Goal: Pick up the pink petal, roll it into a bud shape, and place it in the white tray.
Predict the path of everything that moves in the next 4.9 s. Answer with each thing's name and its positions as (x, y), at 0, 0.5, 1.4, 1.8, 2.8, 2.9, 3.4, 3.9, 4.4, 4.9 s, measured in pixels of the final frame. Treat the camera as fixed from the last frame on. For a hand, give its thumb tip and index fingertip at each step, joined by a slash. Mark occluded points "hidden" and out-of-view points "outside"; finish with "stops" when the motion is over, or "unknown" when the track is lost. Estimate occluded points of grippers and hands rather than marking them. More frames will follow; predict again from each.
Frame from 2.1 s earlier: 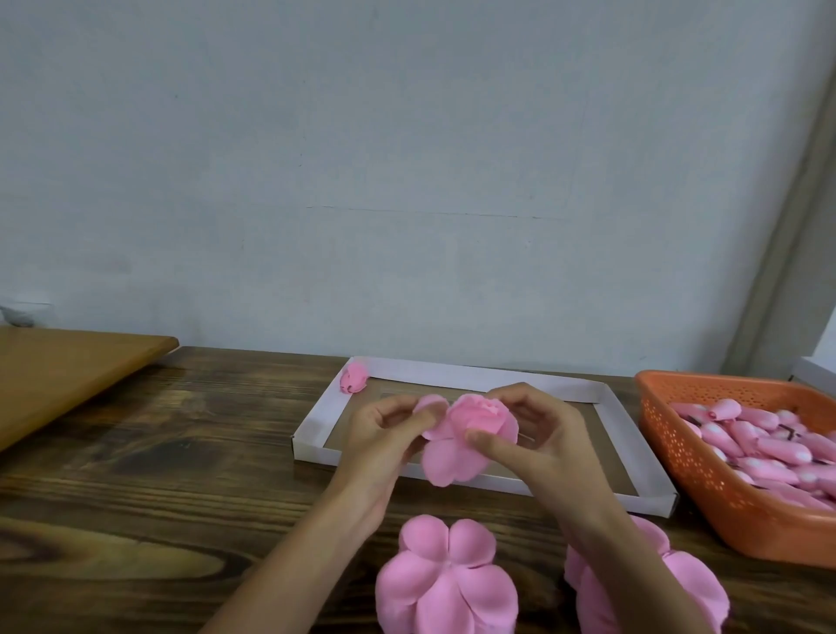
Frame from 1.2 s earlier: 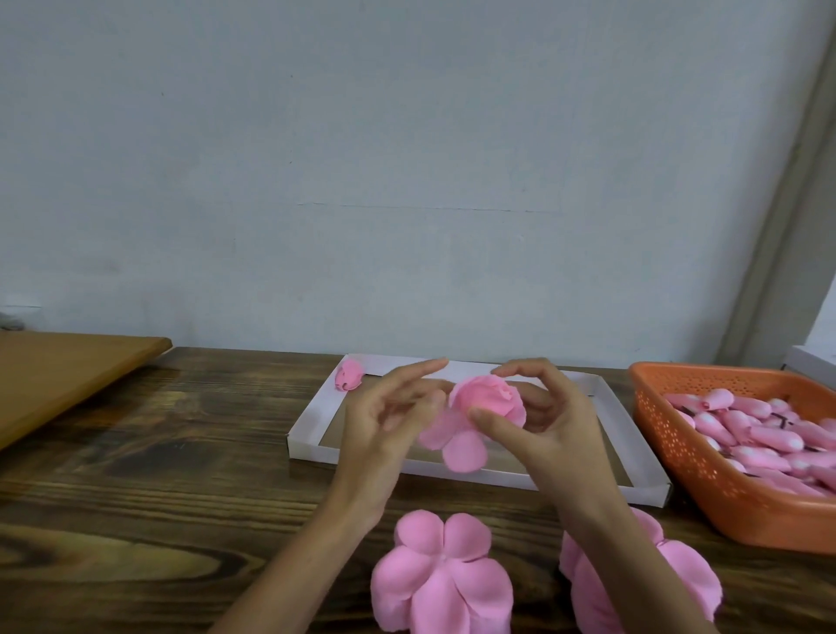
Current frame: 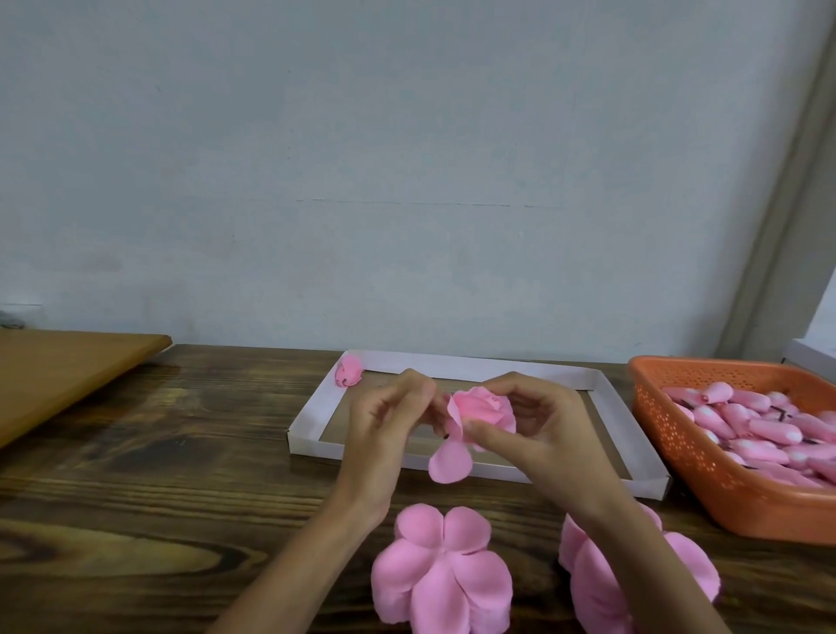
pink foam rose: (475, 418) (444, 440) (391, 440) (375, 426) (391, 423) (390, 424) (383, 427) (383, 426) (383, 430) (380, 433)
left hand: (431, 385)/(444, 420) (432, 387)/(448, 399) (375, 390)/(404, 407) (356, 381)/(395, 391) (384, 373)/(418, 385) (376, 375)/(418, 387) (365, 378)/(402, 414) stops
right hand: (463, 424)/(465, 400) (435, 444)/(439, 419) (429, 419)/(444, 425) (400, 467)/(421, 441) (396, 465)/(418, 427) (393, 466)/(412, 429) (392, 461)/(398, 428) (388, 453)/(391, 433) (388, 465)/(395, 449) (390, 457)/(393, 449)

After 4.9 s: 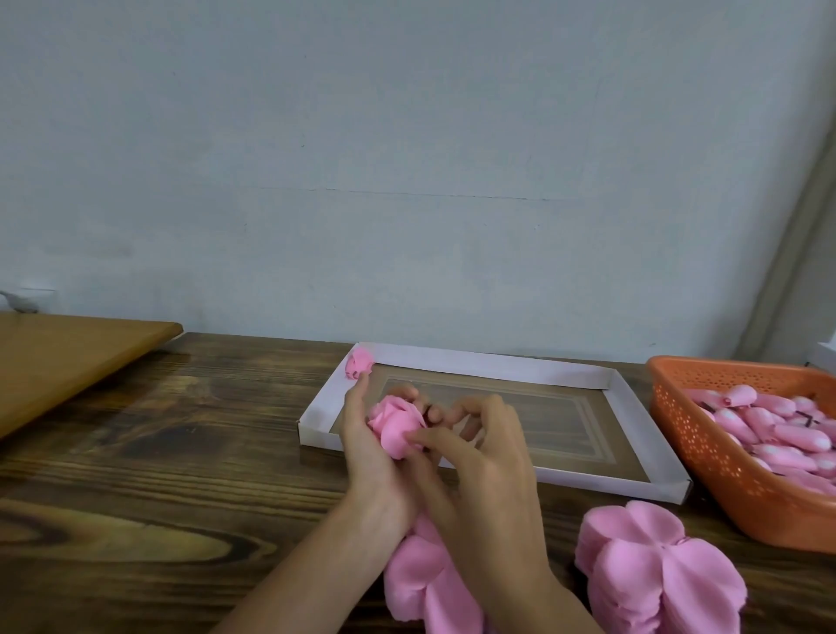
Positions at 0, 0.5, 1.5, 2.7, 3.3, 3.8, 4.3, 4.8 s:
pink foam rose: (396, 426) (396, 432) (397, 432) (436, 416) (433, 415) (423, 417) (418, 416) (408, 415)
left hand: (379, 366)/(417, 404) (379, 375)/(413, 415) (381, 375)/(414, 420) (484, 458)/(477, 402) (490, 435)/(476, 402) (475, 423)/(465, 421) (467, 427)/(445, 431) (447, 393)/(414, 406)
right hand: (406, 451)/(409, 443) (420, 442)/(425, 436) (408, 457)/(416, 454) (448, 457)/(434, 399) (433, 477)/(433, 401) (429, 477)/(425, 414) (427, 475)/(417, 415) (424, 439)/(439, 403)

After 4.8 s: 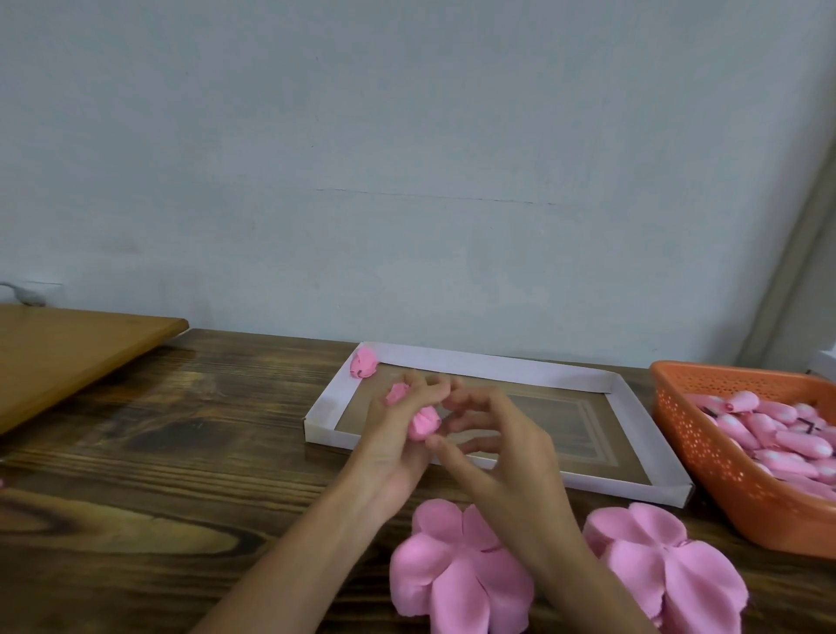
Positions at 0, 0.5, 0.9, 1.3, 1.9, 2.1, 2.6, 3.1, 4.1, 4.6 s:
pink foam rose: (415, 413) (430, 416) (449, 405) (453, 396) (467, 399) (461, 392) (465, 390) (474, 393) (441, 413) (409, 407)
left hand: (454, 392)/(421, 405) (479, 384)/(464, 384) (420, 343)/(467, 369) (468, 386)/(480, 376) (478, 401)/(473, 378) (465, 399)/(465, 371) (477, 384)/(473, 368) (467, 392)/(482, 389) (471, 419)/(457, 384) (458, 371)/(443, 388)
right hand: (430, 437)/(446, 402) (427, 445)/(439, 414) (439, 433)/(460, 420) (447, 424)/(456, 409) (454, 424)/(485, 407) (457, 416)/(476, 400) (460, 416)/(479, 398) (475, 423)/(480, 395) (444, 428)/(443, 396) (419, 444)/(430, 412)

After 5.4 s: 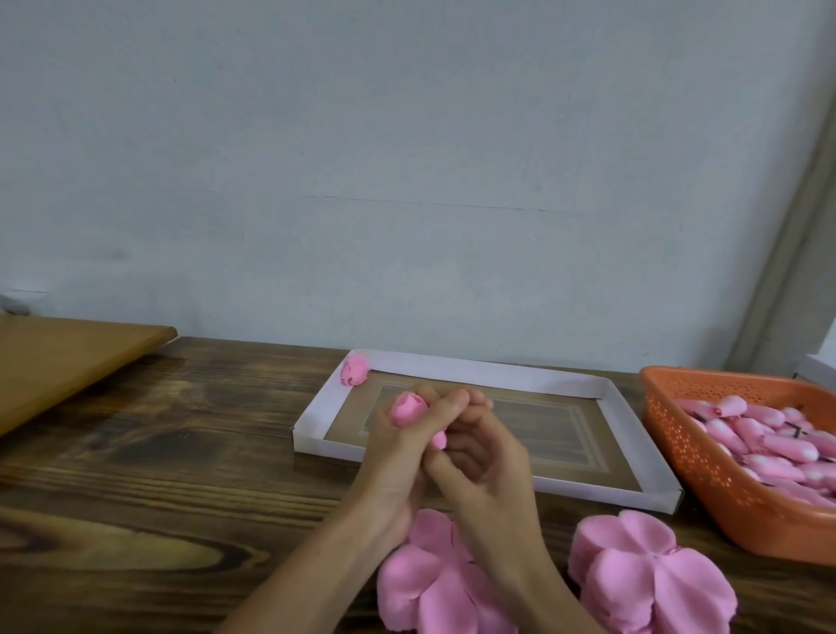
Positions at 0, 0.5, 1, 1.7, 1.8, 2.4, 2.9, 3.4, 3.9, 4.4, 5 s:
pink foam rose: (415, 416) (420, 426) (406, 418) (410, 420) (409, 418) (441, 436) (460, 443) (470, 431) hidden hidden (345, 383)
pink five-lobed petal sheet: (443, 569) (443, 569) (443, 569) (443, 569) (443, 569) (443, 569) (443, 569) (443, 569) (443, 569) (443, 569) (446, 540)
left hand: (471, 392)/(473, 403) (472, 395)/(470, 428) (456, 391)/(438, 440) (435, 417)/(428, 438) (434, 418)/(421, 440) (452, 441)/(447, 371) (489, 479)/(469, 374) (487, 444)/(483, 406) (349, 377)/(331, 376) (379, 369)/(349, 349) (442, 502)/(446, 496)
right hand: (424, 442)/(419, 410) (436, 422)/(411, 441) (411, 444)/(404, 459) (467, 479)/(411, 413) (469, 475)/(412, 412) (439, 447)/(434, 431) (469, 434)/(462, 428) (482, 422)/(479, 417) (493, 405)/(495, 400) (485, 413)/(492, 425) (714, 441)/(699, 423)

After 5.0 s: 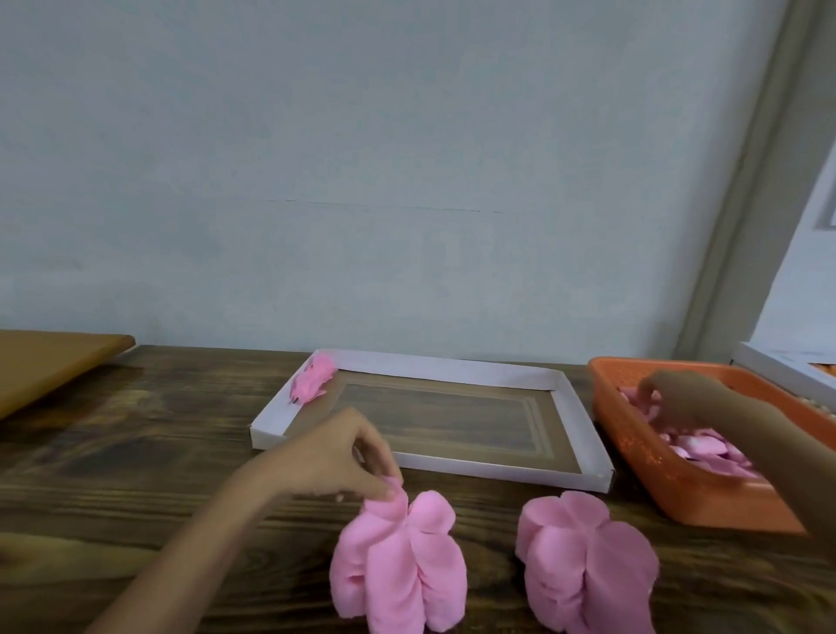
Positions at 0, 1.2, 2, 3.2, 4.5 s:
pink five-lobed petal sheet: (398, 529) (377, 406) (375, 424) (388, 431) (394, 428)
pink bud core with stem: hidden (452, 317) (401, 389) (412, 398) (413, 396)
left hand: (396, 493)/(400, 488) (377, 396)/(377, 385) (380, 389)/(379, 389) (390, 397)/(399, 401) (387, 383)/(401, 378)
right hand: (654, 425)/(642, 409) (437, 328)/(442, 326) (392, 398)/(391, 385) (395, 410)/(403, 391) (396, 413)/(406, 387)

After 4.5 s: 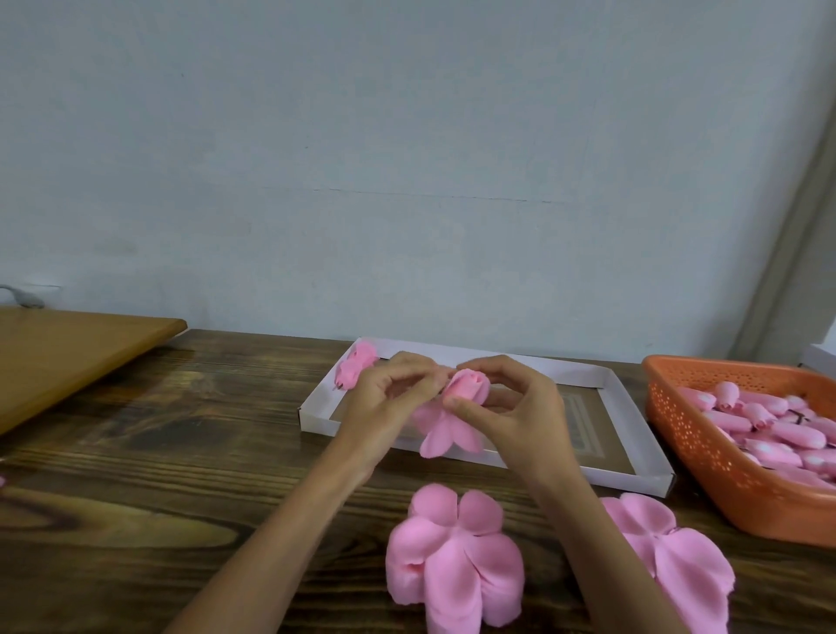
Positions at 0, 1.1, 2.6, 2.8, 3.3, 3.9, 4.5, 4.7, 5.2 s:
pink five-lobed petal sheet: (448, 418) (432, 413) (408, 432) (411, 436) (416, 427) (431, 429) (422, 429) (411, 421) (412, 420)
pink bud core with stem: (466, 387) (468, 389) (398, 406) (399, 405) (409, 392) (422, 390) (408, 389) stops
left hand: (442, 373)/(455, 368) (394, 333)/(418, 356) (397, 394)/(426, 416) (395, 395)/(427, 403) (410, 377)/(426, 402) (417, 353)/(461, 396) (406, 351)/(420, 392) (394, 353)/(407, 388) (400, 352)/(411, 390)
right hand: (448, 404)/(460, 377) (440, 403)/(458, 390) (381, 434)/(396, 443) (390, 451)/(396, 439) (400, 416)/(403, 415) (416, 397)/(424, 401) (404, 412)/(441, 414) (393, 457)/(424, 437) (407, 415)/(404, 422)

